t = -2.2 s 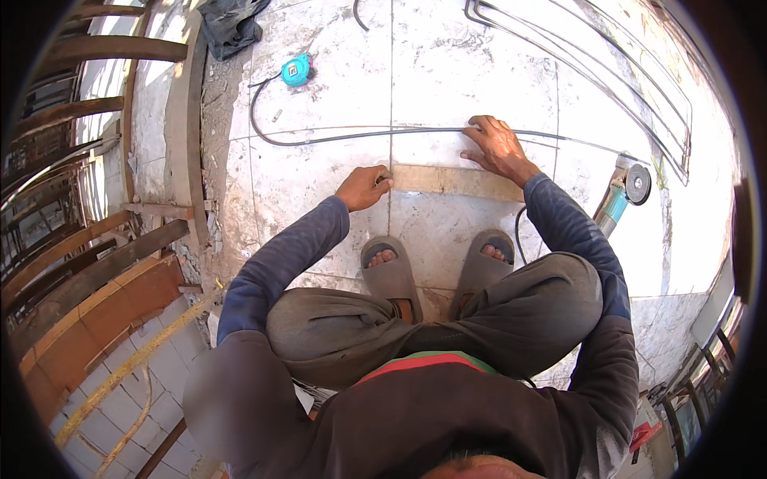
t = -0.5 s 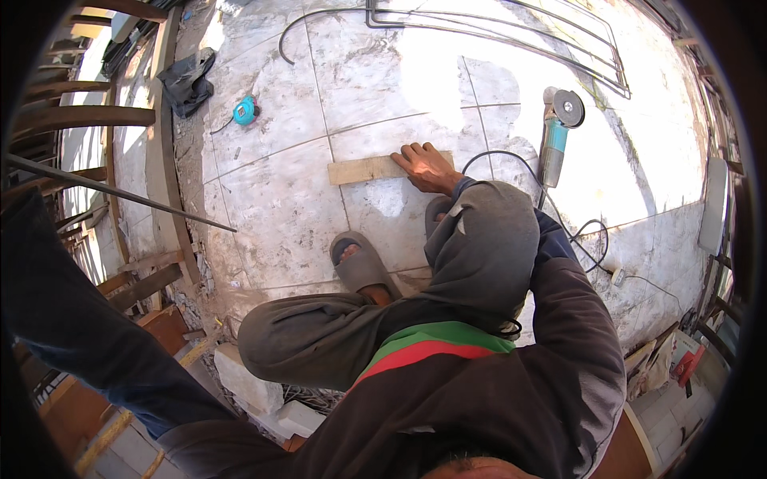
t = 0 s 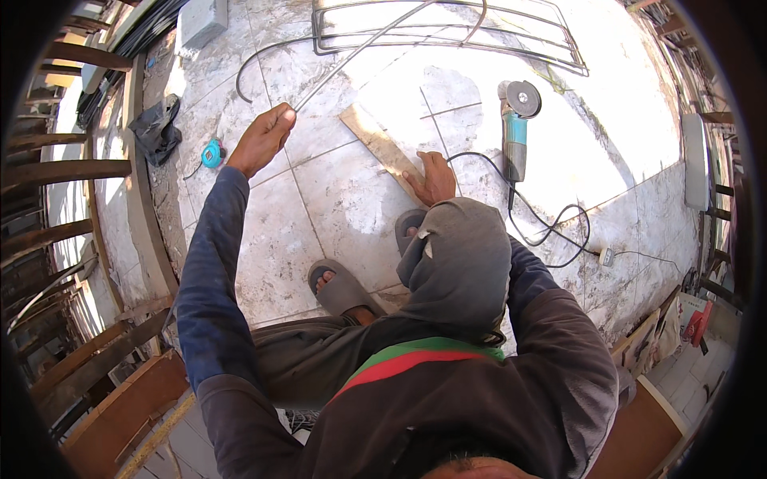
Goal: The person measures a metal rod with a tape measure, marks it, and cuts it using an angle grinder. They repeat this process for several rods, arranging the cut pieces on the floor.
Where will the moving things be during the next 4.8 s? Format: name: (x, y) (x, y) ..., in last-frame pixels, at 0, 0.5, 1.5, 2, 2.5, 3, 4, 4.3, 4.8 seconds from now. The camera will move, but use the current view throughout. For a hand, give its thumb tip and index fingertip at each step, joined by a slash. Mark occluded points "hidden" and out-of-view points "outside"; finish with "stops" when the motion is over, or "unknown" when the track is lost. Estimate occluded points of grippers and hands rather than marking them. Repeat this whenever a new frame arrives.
steel rod with hooked end, trimmed straight: (297, 108) (318, 171) (328, 157) (320, 174) (326, 177) (321, 180) (294, 210) stops
wooden block: (383, 148) (386, 153) (406, 126) (390, 115) stops
teal angle grinder: (515, 127) (515, 127) (515, 127) (515, 127) (515, 127) (514, 129) (471, 102) (486, 121) (469, 128)
left hand: (294, 109)/(285, 132) (314, 174)/(308, 183) (329, 164)/(325, 170) (320, 182)/(319, 180) (321, 187)/(321, 185) (322, 187)/(320, 185) (490, 192)/(474, 142) (483, 199)/(469, 160) (474, 207)/(473, 181)
right hand: (408, 176)/(423, 154) (418, 199)/(431, 167) (483, 219)/(494, 210) (426, 156)/(430, 128) (435, 152)/(450, 123) (502, 149)/(521, 148) (509, 94)/(466, 99) (522, 116)/(473, 115) (510, 118)/(461, 118)

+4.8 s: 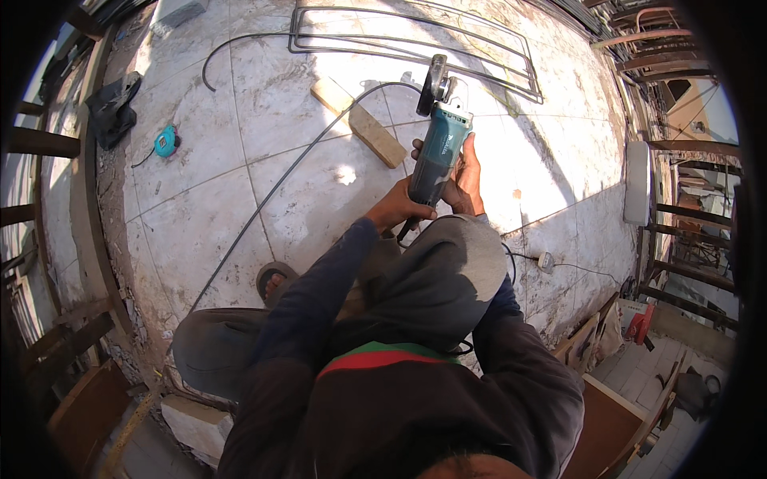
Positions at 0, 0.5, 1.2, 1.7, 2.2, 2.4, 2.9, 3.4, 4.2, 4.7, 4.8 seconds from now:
steel rod with hooked end, trimmed straight: (264, 202) (264, 202) (264, 202) (227, 242) (234, 233) (231, 236) (231, 236) (228, 240) stops
teal angle grinder: (440, 141) (471, 170) (455, 162) (443, 124) (406, 110) (406, 106) (405, 101) stops
left hand: (437, 215)/(435, 192) (448, 231)/(452, 207) (448, 219)/(427, 194) (316, 165)/(309, 162) (287, 182)/(286, 190) stops
right hand: (480, 136)/(433, 131) (501, 170)/(464, 158) (464, 147)/(447, 163) (435, 137)/(441, 137) (408, 131)/(418, 106) (409, 125)/(419, 100) (411, 122)/(420, 95) (414, 123)/(420, 95) (414, 116)/(419, 89) (413, 120)/(420, 93) (414, 121)/(422, 95)

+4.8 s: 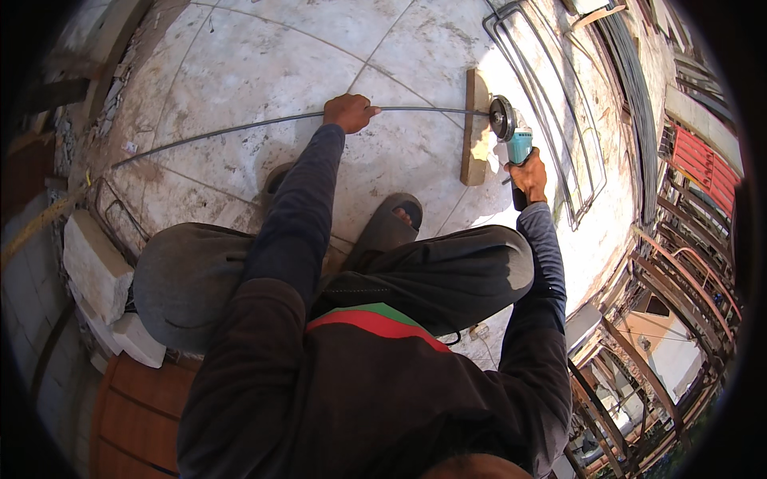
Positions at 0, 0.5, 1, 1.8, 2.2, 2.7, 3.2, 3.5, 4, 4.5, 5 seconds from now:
steel rod with hooked end, trimmed straight: (298, 116) (299, 115) (299, 115) (299, 114) (298, 114) (299, 115) (300, 114) (299, 113) (299, 113) (299, 116) (316, 111)
teal angle grinder: (519, 146) (519, 151) (518, 148) (519, 153) (520, 144) (519, 147) (519, 149) (519, 151) (519, 151) (518, 147) (526, 192)

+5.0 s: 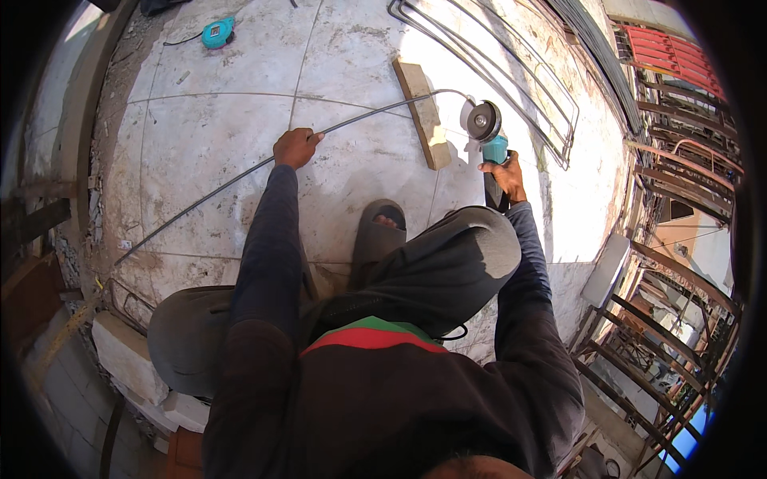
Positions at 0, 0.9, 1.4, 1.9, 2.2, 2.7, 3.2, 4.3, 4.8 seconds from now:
steel rod with hooked end, trimmed straight: (274, 157) (306, 136) (308, 131) (310, 132) (303, 138) (298, 113) (239, 152) (249, 155) (249, 155)
teal angle grinder: (494, 150) (484, 204) (491, 204) (492, 215) (490, 214) (498, 218) stops
left hand: (321, 134)/(309, 141) (307, 135)/(291, 146) (304, 133)/(289, 144) (308, 135)/(294, 146) (307, 136)/(298, 144) (299, 115)/(291, 120) (245, 156)/(242, 148) (272, 147)/(248, 139) (266, 143)/(252, 139)
right hand: (482, 166)/(503, 152) (472, 209)/(489, 206) (485, 205)/(477, 208) (486, 214)/(487, 228) (475, 212)/(486, 229) (476, 172)/(478, 173) (460, 110)/(459, 97) unknown

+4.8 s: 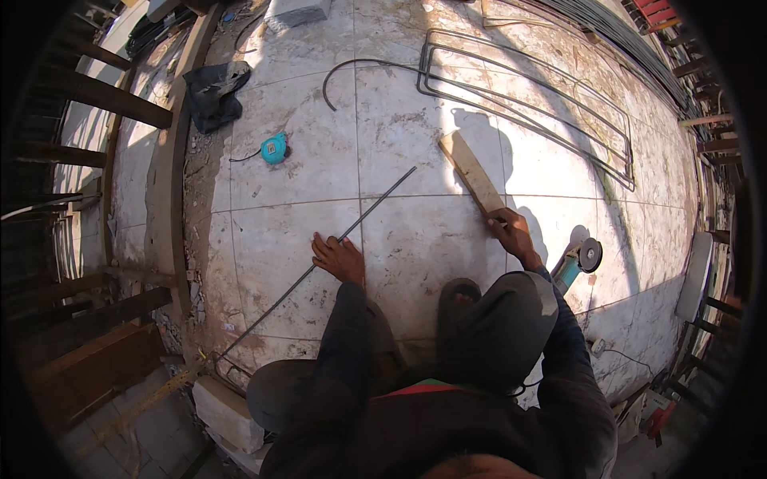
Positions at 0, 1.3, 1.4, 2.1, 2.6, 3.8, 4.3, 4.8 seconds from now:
steel rod with hooked end, trimmed straight: (324, 256) (324, 256) (324, 256) (324, 256) (324, 256) (324, 256) (324, 256) (358, 272)
steel rod with hooked end: (455, 84) (455, 84) (455, 84) (464, 88) (478, 68) (407, 161) (361, 176) (408, 165)
left hand: (346, 239)/(334, 237) (371, 240)/(346, 223) (384, 241)/(348, 219) (410, 257)/(353, 222) (408, 259)/(353, 225) (405, 248)/(375, 227) (321, 212)/(322, 206) (332, 287)/(335, 265)
right hand: (491, 221)/(491, 215) (484, 182)/(486, 174) (488, 167)/(490, 161) (477, 106)/(475, 103) (490, 18)/(496, 17) (367, 179)/(368, 170) (404, 222)/(396, 213) (406, 247)/(406, 243)

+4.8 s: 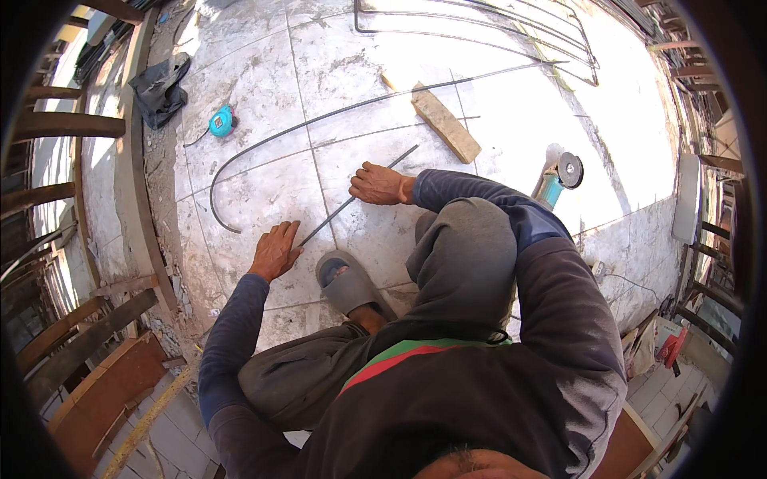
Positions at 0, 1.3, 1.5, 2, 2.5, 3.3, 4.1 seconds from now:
steel rod with hooked end, trimmed straight: (321, 225) (412, 147) (410, 147) (413, 147) (399, 157) (386, 156) (407, 156)
steel rod with hooked end: (350, 107) (373, 111) (370, 117) (369, 146) (349, 176) (351, 177) (381, 169)
left hand: (297, 246)/(295, 222) (255, 183)/(250, 161) (250, 178)/(249, 149) (265, 197)/(263, 193) (259, 244)/(257, 228) (301, 223)/(302, 207) (304, 235)/(305, 228)
right hand: (365, 189)/(364, 185) (471, 97)/(471, 87) (472, 103)/(470, 99) (458, 123)/(451, 116) (432, 140)/(431, 136) (411, 146)/(406, 140) (474, 86)/(472, 96)

